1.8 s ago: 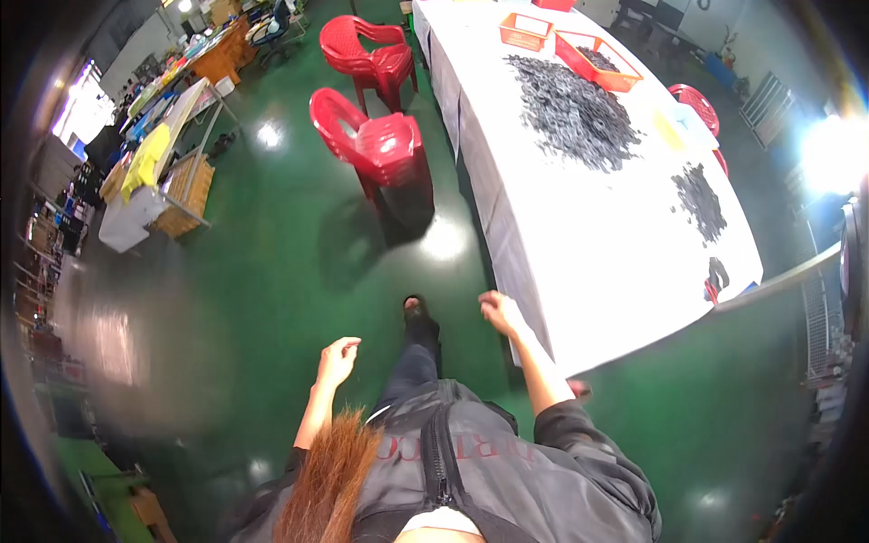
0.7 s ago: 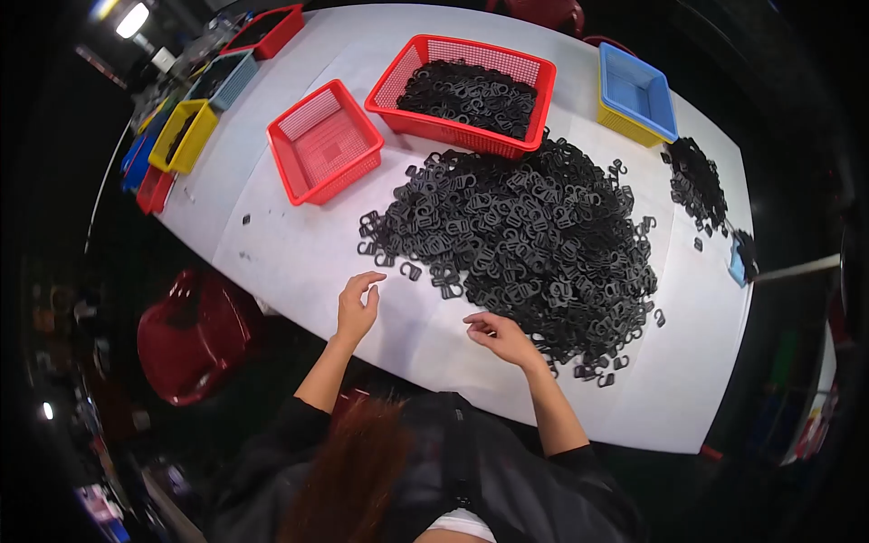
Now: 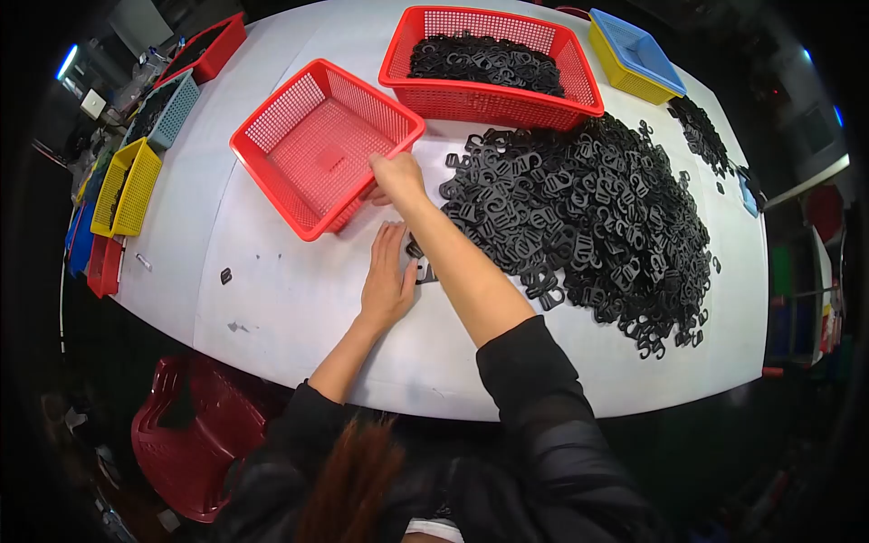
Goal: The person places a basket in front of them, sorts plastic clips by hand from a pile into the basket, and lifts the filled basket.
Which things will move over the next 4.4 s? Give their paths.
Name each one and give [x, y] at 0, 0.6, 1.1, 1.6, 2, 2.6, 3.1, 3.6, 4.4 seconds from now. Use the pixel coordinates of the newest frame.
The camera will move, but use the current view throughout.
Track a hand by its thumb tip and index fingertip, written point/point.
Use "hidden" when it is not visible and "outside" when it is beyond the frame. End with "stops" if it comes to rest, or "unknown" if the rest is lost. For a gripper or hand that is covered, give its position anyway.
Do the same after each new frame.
small red plastic basket: [326, 148] [681, 439] [506, 462] [468, 447] stops
left hand: [412, 263]/[402, 226] [399, 281]/[397, 256] [418, 476]/[438, 452] [397, 460]/[391, 434] [389, 459]/[384, 455] [465, 329]/[475, 300] [462, 342]/[480, 329] [508, 337]/[520, 322] [492, 363]/[499, 355]
right hand: [365, 159]/[381, 164] [710, 495]/[724, 462] [582, 458]/[586, 437] [537, 452]/[542, 433] [541, 457]/[556, 443] [493, 330]/[487, 311] [507, 362]/[512, 346] [542, 329]/[541, 318] [546, 346]/[543, 341]

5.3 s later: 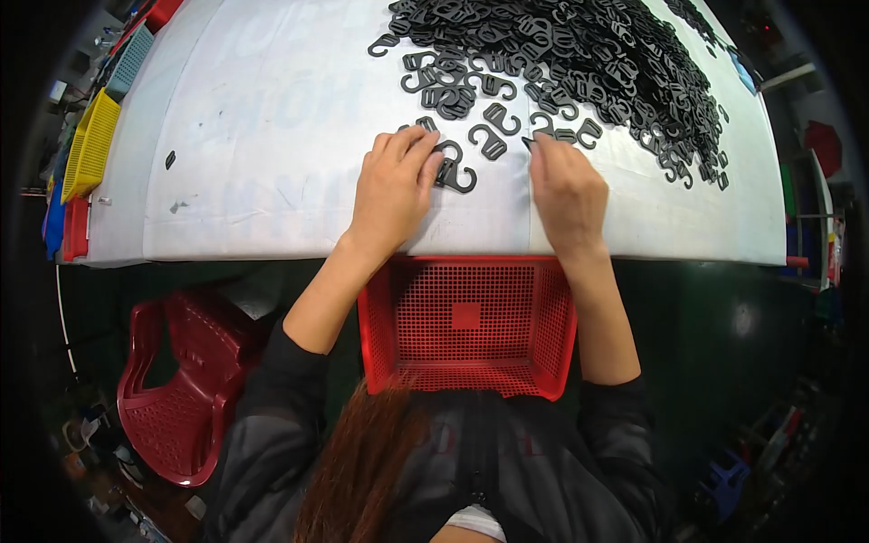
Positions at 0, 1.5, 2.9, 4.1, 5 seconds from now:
left hand: [438, 165]/[436, 133] [432, 170]/[441, 154] [548, 127]/[549, 102] [476, 102]/[487, 92] [480, 136]/[476, 111]
right hand: [531, 154]/[541, 141] [493, 136]/[498, 118] [585, 138]/[608, 128] [502, 169]/[502, 149] [550, 121]/[545, 109]

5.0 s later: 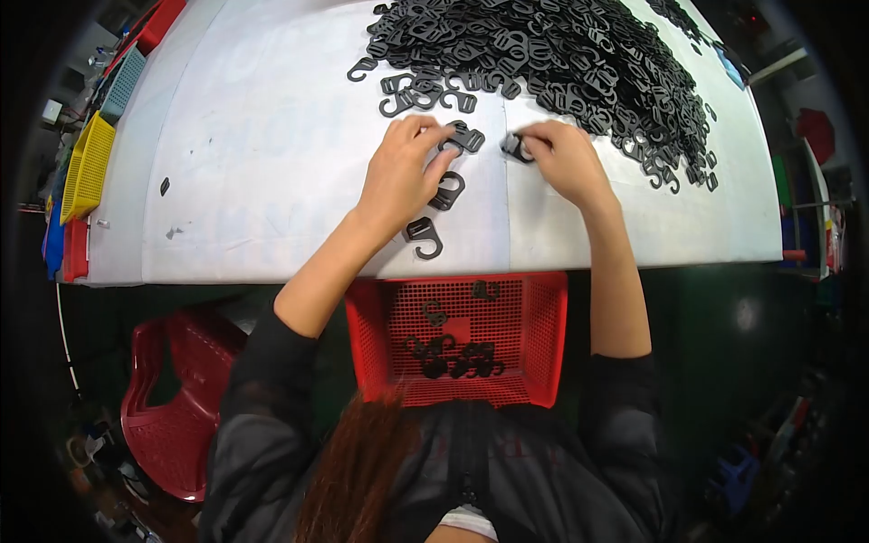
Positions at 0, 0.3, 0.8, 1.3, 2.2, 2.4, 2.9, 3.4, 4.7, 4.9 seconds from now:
left hand: [455, 158]/[450, 133] [463, 136]/[456, 121] [451, 154]/[455, 135] [425, 206]/[436, 190] [441, 131]/[441, 105] [446, 135]/[449, 121] [407, 124]/[414, 109] [406, 113]/[413, 106] [454, 92]/[452, 83] [422, 117]/[420, 104]
right hand: [526, 137]/[522, 125] [479, 106]/[477, 87] [513, 140]/[511, 118] [481, 246]/[473, 227] [492, 128]/[495, 110] [496, 136]/[495, 121] [489, 112]/[488, 100] [508, 98]/[507, 85] [492, 109]/[489, 100] [503, 98]/[509, 82]

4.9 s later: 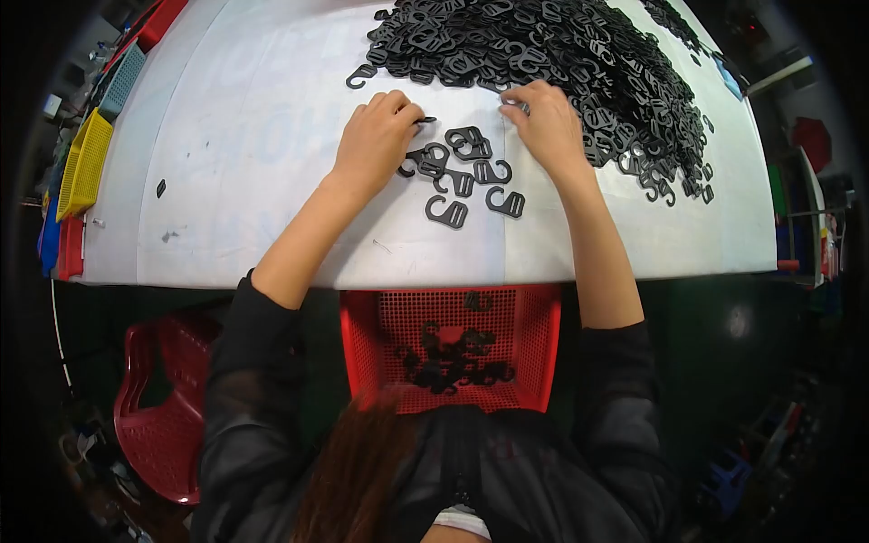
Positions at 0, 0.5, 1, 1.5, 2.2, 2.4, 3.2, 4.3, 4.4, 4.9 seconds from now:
left hand: [421, 128]/[419, 115] [452, 161]/[457, 129] [458, 210]/[474, 196] [477, 270]/[494, 242] [487, 231]/[496, 203] [452, 223]/[461, 205] [407, 184]/[402, 152] [511, 163]/[511, 134] [506, 162]/[509, 133] [485, 143]/[486, 118]
right hand: [503, 110]/[508, 94] [473, 155]/[471, 129] [602, 129]/[618, 114] [547, 166]/[543, 152] [517, 190]/[525, 175] [530, 198]/[534, 190] [476, 163]/[494, 147] [540, 166]/[553, 151] [543, 165]/[552, 157] [530, 162]/[539, 142]

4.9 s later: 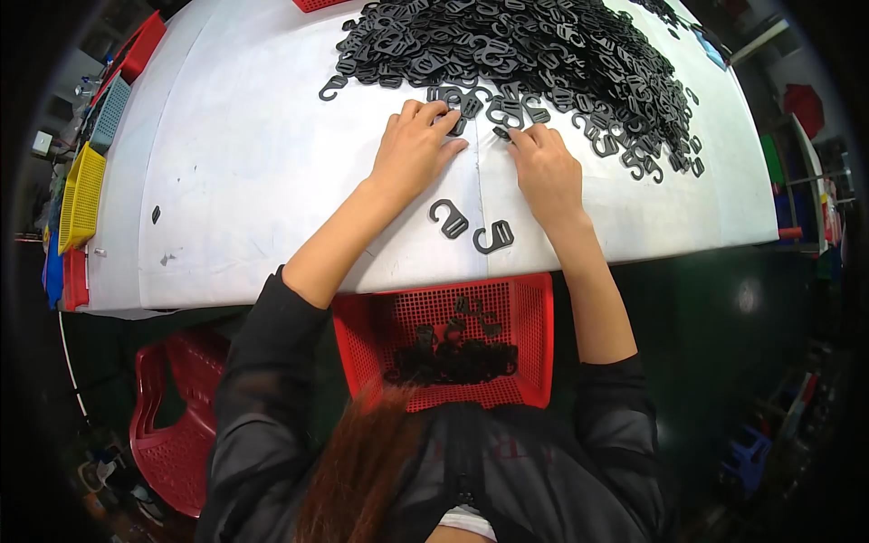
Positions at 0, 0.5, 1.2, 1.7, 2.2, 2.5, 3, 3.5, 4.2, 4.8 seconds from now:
black plastic hook clip: hidden hidden [531, 130] [535, 185] [535, 185] [535, 185] [535, 185] [535, 185] hidden hidden
left hand: [456, 139]/[455, 114] [464, 137]/[458, 111] [461, 120]/[460, 103] [447, 161]/[445, 152] [490, 106]/[479, 85] [437, 109]/[435, 107] [435, 134]/[436, 112] [411, 129]/[405, 114] [449, 233]/[464, 200] outside
right hand: [504, 153]/[511, 131] [505, 124]/[520, 115] [535, 135]/[540, 128] [515, 100]/[519, 81] [536, 124]/[541, 114] [525, 126]/[518, 116] [518, 113]/[506, 105] [529, 138]/[529, 125] [471, 260]/[476, 205] [548, 20]/[566, 4]

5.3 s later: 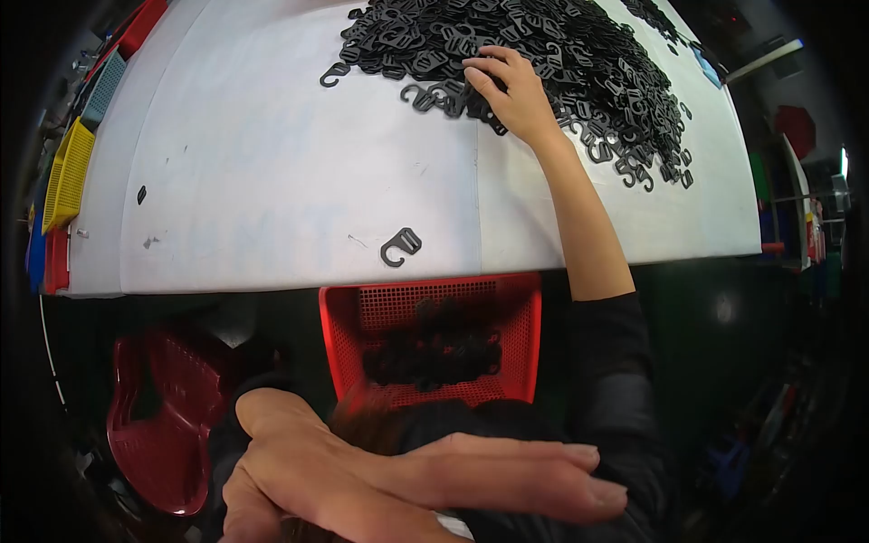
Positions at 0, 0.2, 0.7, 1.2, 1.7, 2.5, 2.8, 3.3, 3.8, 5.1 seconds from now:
black plastic hook clip: hidden [438, 151] [438, 151] [438, 154] [421, 224] [421, 224] [421, 224] [421, 224] [421, 224] hidden
black plastic hook clip: hidden [391, 118] [391, 118] [391, 118] [391, 118] [389, 108] [384, 106] [378, 193] [378, 193] hidden
left hand: [226, 540]/outside [210, 527]/outside [437, 234]/[431, 228] [439, 194]/[443, 146] [412, 178]/[414, 168] [369, 103]/[374, 104] [365, 109]/[367, 109] [345, 162]/[352, 143] [372, 139]/[371, 128] [415, 255]/[435, 229]
right hand: [466, 77]/[468, 64] [476, 97]/[474, 85] [492, 163]/[497, 138] [490, 166]/[495, 144] [469, 186]/[487, 165] [450, 154]/[460, 135] [473, 175]/[478, 167] [396, 145]/[412, 124] [456, 147]/[443, 127] [440, 269]/[437, 255]

